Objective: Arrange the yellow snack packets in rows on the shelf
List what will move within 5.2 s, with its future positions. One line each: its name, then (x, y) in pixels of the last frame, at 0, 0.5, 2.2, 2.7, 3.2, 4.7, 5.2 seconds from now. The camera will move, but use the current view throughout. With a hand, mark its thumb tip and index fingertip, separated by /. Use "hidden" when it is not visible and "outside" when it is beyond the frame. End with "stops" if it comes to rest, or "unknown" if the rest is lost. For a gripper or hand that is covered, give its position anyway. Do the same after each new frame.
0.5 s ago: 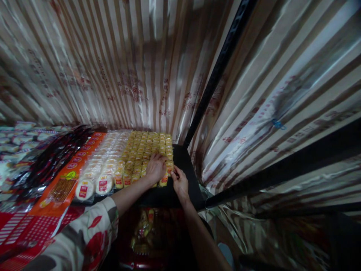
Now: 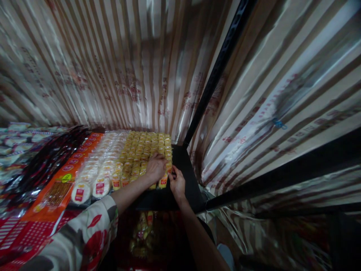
left hand: (164, 164)/(167, 166) (165, 166)/(169, 168) (169, 160)/(170, 161) (167, 159)/(169, 161) (167, 161)/(168, 162) (161, 236)/(163, 231) unknown
right hand: (169, 172)/(170, 166) (169, 172)/(170, 166) (179, 150)/(170, 146) (177, 145)/(166, 142) (183, 146)/(175, 145) unknown

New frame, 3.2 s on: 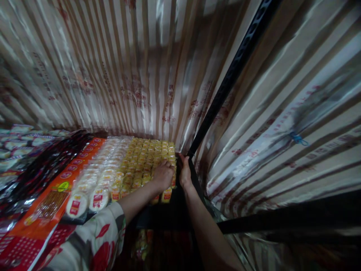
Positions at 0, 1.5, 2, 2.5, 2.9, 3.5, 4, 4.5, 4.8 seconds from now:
yellow snack packet: hidden hidden hidden (153, 258) (163, 257) (162, 244) (183, 199) (176, 186) (174, 187)
left hand: (171, 173)/(172, 174) (162, 261)/(164, 254) unknown

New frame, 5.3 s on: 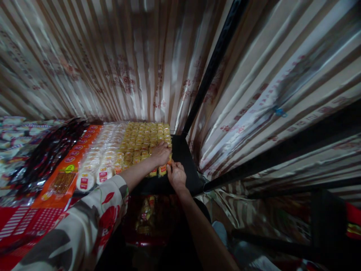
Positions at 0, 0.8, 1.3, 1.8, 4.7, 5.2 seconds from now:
right hand: (169, 166)/(170, 160) (172, 162)/(172, 158) (177, 150)/(170, 146) (179, 144)/(170, 140) unknown

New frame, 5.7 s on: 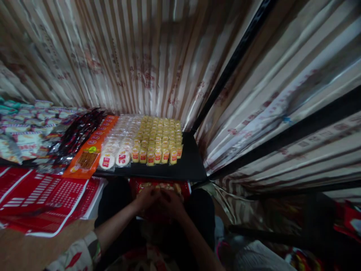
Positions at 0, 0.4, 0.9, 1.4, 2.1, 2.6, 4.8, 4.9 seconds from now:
yellow snack packet: hidden (167, 187) (184, 171) (184, 158) (180, 157) stops
left hand: (158, 196)/(159, 196) (168, 182)/(167, 180) (170, 176)/(172, 170) (175, 171)/(179, 162) (170, 169)/(173, 161) (169, 170)/(173, 160) (168, 196)/(170, 194) (169, 197)/(172, 193)
right hand: (162, 199)/(158, 191) (168, 191)/(166, 184) (184, 173)/(184, 169) (187, 160)/(187, 157) (183, 157)/(182, 154) (180, 157)/(182, 152) unknown

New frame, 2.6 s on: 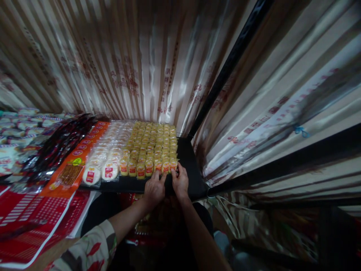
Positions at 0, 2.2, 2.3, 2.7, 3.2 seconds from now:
left hand: (162, 184)/(166, 172) (161, 212)/(164, 208) (162, 213)/(166, 208) (156, 214)/(160, 200) (161, 207)/(161, 197)

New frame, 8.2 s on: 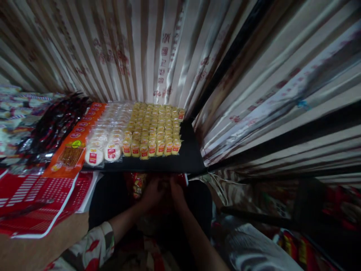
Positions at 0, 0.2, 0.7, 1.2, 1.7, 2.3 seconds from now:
yellow snack packet: hidden (169, 184) (179, 175) (198, 137) (191, 116) (186, 117)
left hand: (164, 187)/(164, 182) (168, 189)/(167, 186) (179, 171)/(174, 174) (198, 132)/(198, 129) (190, 112)/(192, 112) (186, 113)/(186, 112)
right hand: (172, 178)/(167, 181) (177, 179)/(171, 181) (183, 185)/(182, 176) (200, 143)/(200, 139) (191, 122)/(191, 120) (186, 121)/(189, 118)

